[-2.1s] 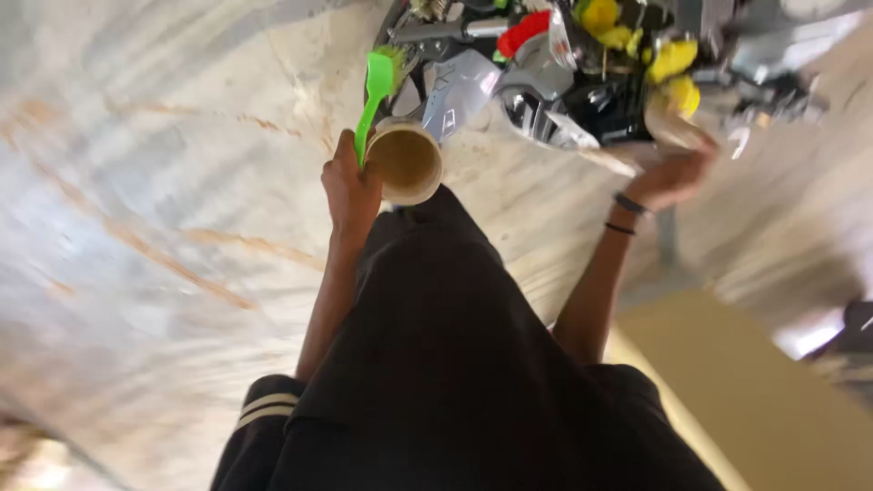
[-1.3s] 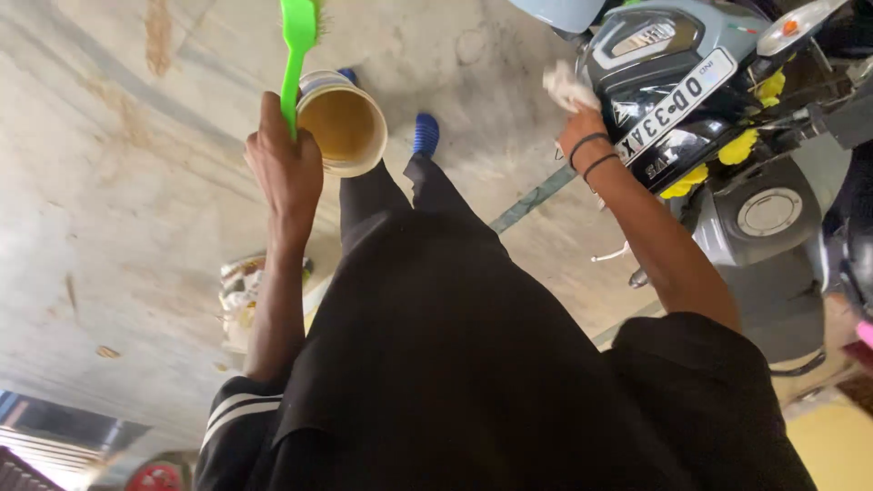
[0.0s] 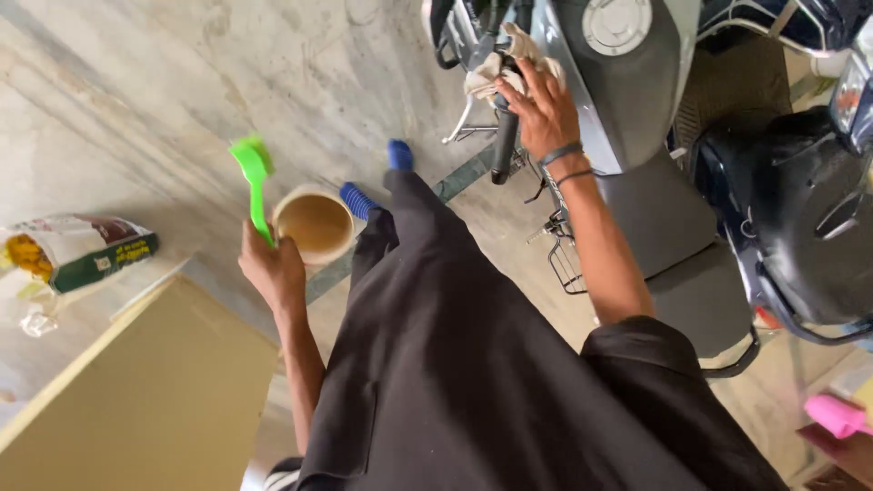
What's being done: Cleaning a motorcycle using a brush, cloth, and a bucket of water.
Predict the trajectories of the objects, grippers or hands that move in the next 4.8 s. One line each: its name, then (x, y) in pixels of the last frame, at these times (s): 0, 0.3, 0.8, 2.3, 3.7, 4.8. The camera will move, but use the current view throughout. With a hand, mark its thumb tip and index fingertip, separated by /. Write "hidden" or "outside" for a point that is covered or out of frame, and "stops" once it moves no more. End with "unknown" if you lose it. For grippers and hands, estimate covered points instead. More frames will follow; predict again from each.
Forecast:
green scrub brush: (255, 184) (346, 192) (479, 175) (542, 138) (487, 165) (511, 208)
small white plastic bucket: (315, 225) (389, 235) (513, 229) (549, 208) (511, 223) (560, 234)
beige cleaning cloth: (507, 68) (612, 55) hidden (645, 65) (824, 125) (647, 22)
left hand: (278, 238)/(269, 229) (356, 243)/(346, 237) (494, 225)/(480, 228) (532, 194)/(524, 185) (480, 222)/(473, 217) (538, 248)/(527, 244)
right hand: (532, 96)/(502, 79) (630, 60)/(638, 37) unknown

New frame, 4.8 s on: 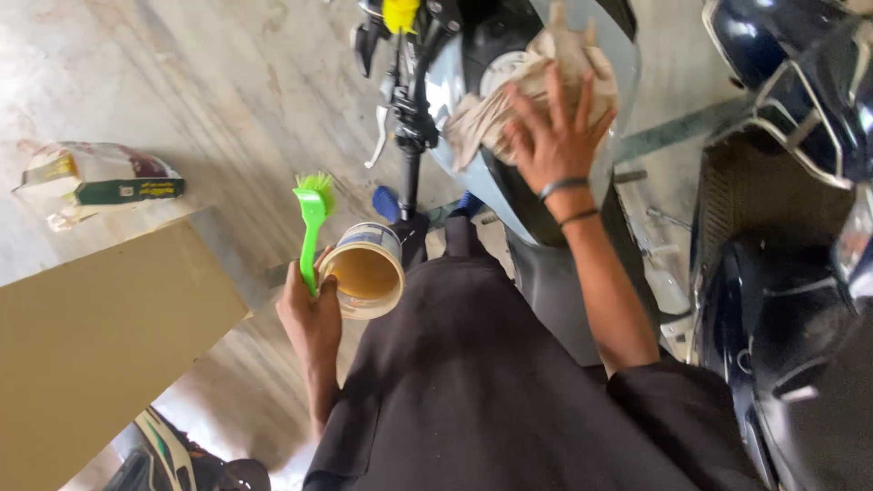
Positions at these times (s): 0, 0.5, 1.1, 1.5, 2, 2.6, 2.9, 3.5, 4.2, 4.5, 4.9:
green scrub brush: (311, 229) (313, 233) (317, 247) (305, 261) (300, 267) (280, 263) (290, 242) (306, 255) (291, 266) (296, 261) (302, 244)
small white plastic bucket: (363, 271) (370, 271) (379, 276) (371, 284) (353, 297) (338, 290) (353, 275) (359, 293) (339, 304) (342, 299) (357, 279)
beige cleaning cloth: (539, 93) (532, 75) (546, 11) outside (601, 24) (584, 12) (594, 32) (577, 49) (584, 126) (590, 90) (590, 76)
left hand: (331, 277)/(316, 268) (336, 282)/(325, 280) (349, 291)/(336, 295) (342, 304)/(329, 306) (323, 310)/(312, 302) (309, 303)/(296, 305) (321, 286)/(308, 289) (328, 301)/(315, 300) (309, 311)/(295, 310) (314, 307)/(299, 302) (327, 291)/(313, 287)
right hand: (508, 119)/(510, 77) (529, 101)/(531, 64) (555, 47)/(554, 15) outside (598, 96)/(602, 60) (524, 25)/outside (574, 95)/(564, 59) (531, 122)/(519, 95) (564, 97)/(587, 66) (574, 133)/(604, 99) (604, 95)/(630, 66)

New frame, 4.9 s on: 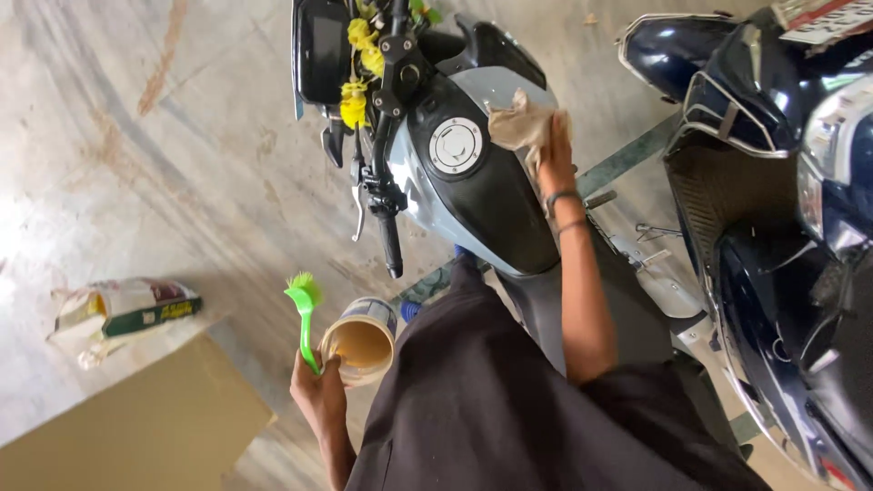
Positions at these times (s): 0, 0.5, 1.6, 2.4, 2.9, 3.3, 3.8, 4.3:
green scrub brush: (306, 318) (314, 298) (339, 270) (324, 305) (323, 323) (322, 316) (322, 320) (291, 322)
small white plastic bucket: (360, 341) (375, 318) (401, 279) (386, 304) (391, 315) (389, 307) (384, 316) (352, 335)
beige cleaning cloth: (525, 127) (548, 89) (491, 38) (463, 54) (461, 59) (459, 62) (457, 67) (452, 104)
left hand: (335, 357)/(321, 356) (350, 331)/(335, 335) (383, 302)/(368, 309) (372, 331)/(359, 338) (375, 342)/(358, 354) (374, 331)/(357, 346) (369, 344)/(356, 353) (332, 355)/(317, 361)
right hand: (540, 139)/(555, 112) (540, 86)/(533, 80) (510, 54)/(502, 34) (445, 73)/(444, 78) unknown

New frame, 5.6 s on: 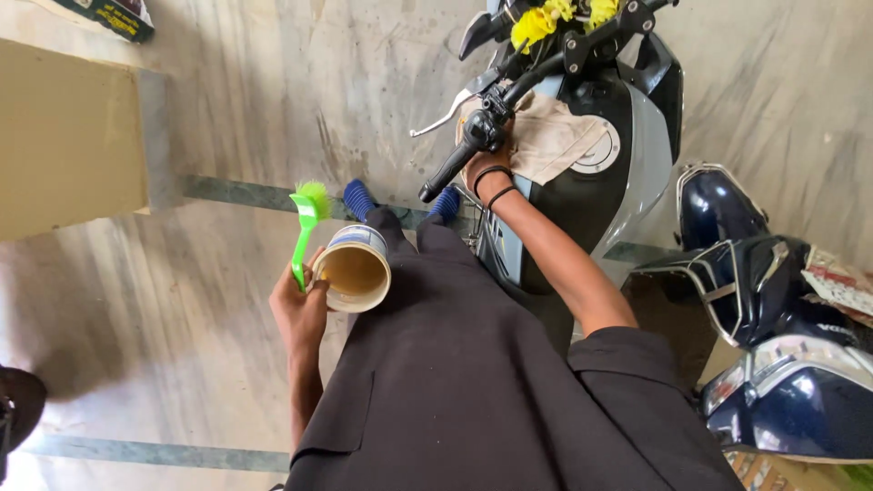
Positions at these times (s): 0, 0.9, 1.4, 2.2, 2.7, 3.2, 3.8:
green scrub brush: (306, 232) (298, 270) (318, 277) (305, 285) (283, 272) (296, 248) (282, 236)
small white plastic bucket: (353, 269) (354, 297) (369, 306) (363, 305) (346, 291) (355, 276) (339, 269)
beige cleaning cloth: (543, 136) (492, 54) (492, 59) (505, 55) (567, 122) (573, 2) (541, 118)
left hand: (324, 279)/(312, 282) (329, 313)/(319, 318) (344, 322)/(333, 301) (339, 325)/(329, 330) (323, 308)/(312, 318) (329, 293)/(317, 297) (311, 282)/(300, 286)
right hand: (485, 138)/(489, 142) (498, 77)/(506, 34) (483, 96)/(482, 69) (502, 103)/(493, 70) (617, 71)/(594, 87) (557, 64)/(559, 27) (574, 128)/(567, 118)

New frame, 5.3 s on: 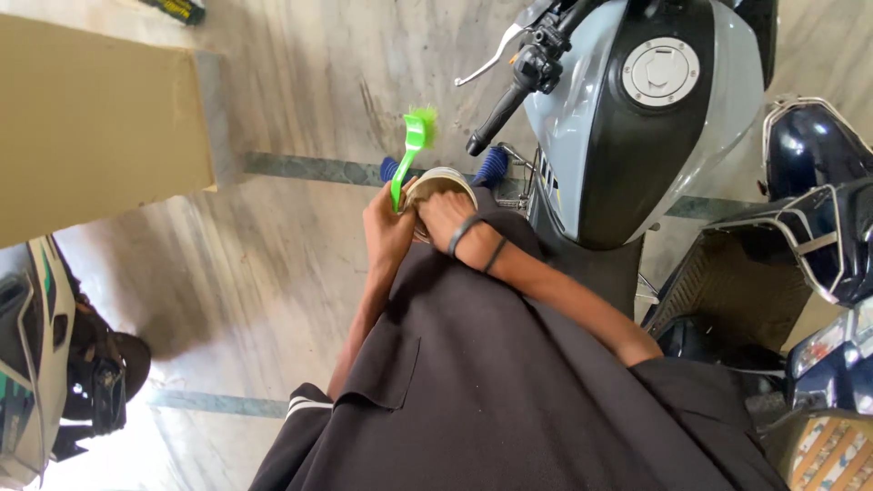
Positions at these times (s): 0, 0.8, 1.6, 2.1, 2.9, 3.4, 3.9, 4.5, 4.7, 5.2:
green scrub brush: (409, 154) (458, 187) (504, 279) (510, 292) (513, 295) (506, 291) (503, 307) (504, 305) (504, 306) (504, 298)
small white plastic bucket: (439, 191) (444, 234) (468, 309) (471, 315) (469, 316) (464, 315) (461, 333) (456, 327) stops
beige cleaning cloth: (423, 198) hidden (456, 291) (458, 299) (471, 347) (460, 349) (454, 349) (462, 358) (465, 375) (461, 382)
left hand: (408, 203)/(409, 176) (413, 214)/(439, 199) (465, 288)/(473, 283) (466, 293)/(483, 291) (475, 299)/(489, 294) (470, 300)/(477, 291) (470, 312)/(478, 304) (465, 305)/(474, 300) (466, 311)/(473, 306) (462, 301)/(479, 296)
right hand: (423, 226)/(423, 212) (412, 230)/(425, 213) (444, 288)/(456, 285) (454, 297)/(471, 294) (461, 338)/(482, 336) (449, 332)/(470, 331) (468, 329)/(455, 334) (471, 364)/(467, 345) (456, 376)/(470, 356) (452, 396)/(483, 361)

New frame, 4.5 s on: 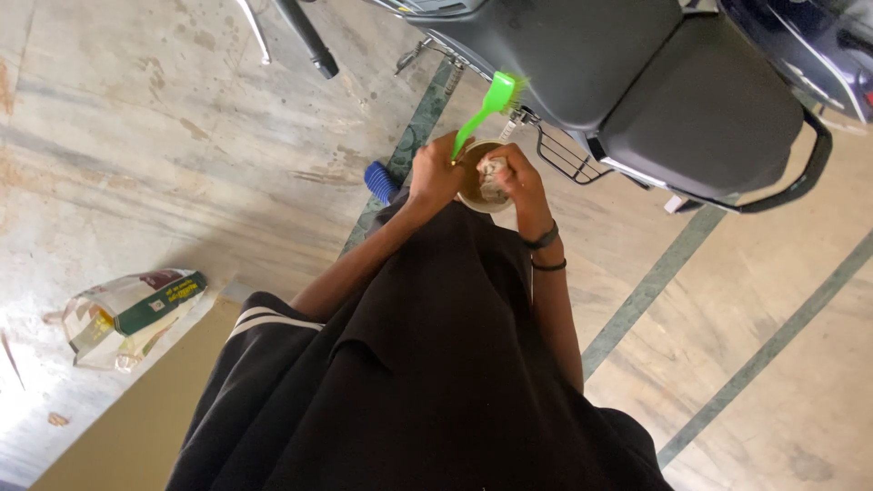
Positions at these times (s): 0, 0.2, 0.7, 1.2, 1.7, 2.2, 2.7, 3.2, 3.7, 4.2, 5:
green scrub brush: (486, 112) (482, 112) (477, 109) (459, 98) (442, 93) (428, 103) (417, 93) (450, 61) (482, 47) (470, 60) (463, 66)
small white plastic bucket: (486, 177) (484, 176) (482, 173) (471, 161) (456, 158) (445, 167) (433, 154) (479, 124) (505, 111) (495, 123) (495, 125)
beige cleaning cloth: (492, 177) (497, 179) (497, 184) (575, 221) (582, 259) (578, 260) (660, 170) (810, 195) (868, 149) (755, 144) (756, 116)
left hand: (464, 156)/(465, 144) (467, 157)/(469, 147) (458, 157)/(463, 136) (441, 150)/(447, 127) (433, 152)/(422, 145) (420, 161)/(410, 153) (403, 153)/(405, 141) (455, 124)/(443, 116) (481, 111)/(470, 101) (476, 120)/(467, 112) (472, 129)/(461, 121)
right hand: (501, 170)/(484, 167) (488, 187)/(483, 164) (506, 202)/(487, 148) (561, 222)/(578, 198) (588, 287)/(590, 282) (608, 281)/(610, 282) (654, 236)/(667, 218) (847, 203)/outside (712, 181)/(716, 147) (747, 136)/(751, 148) (724, 115)/(737, 95)

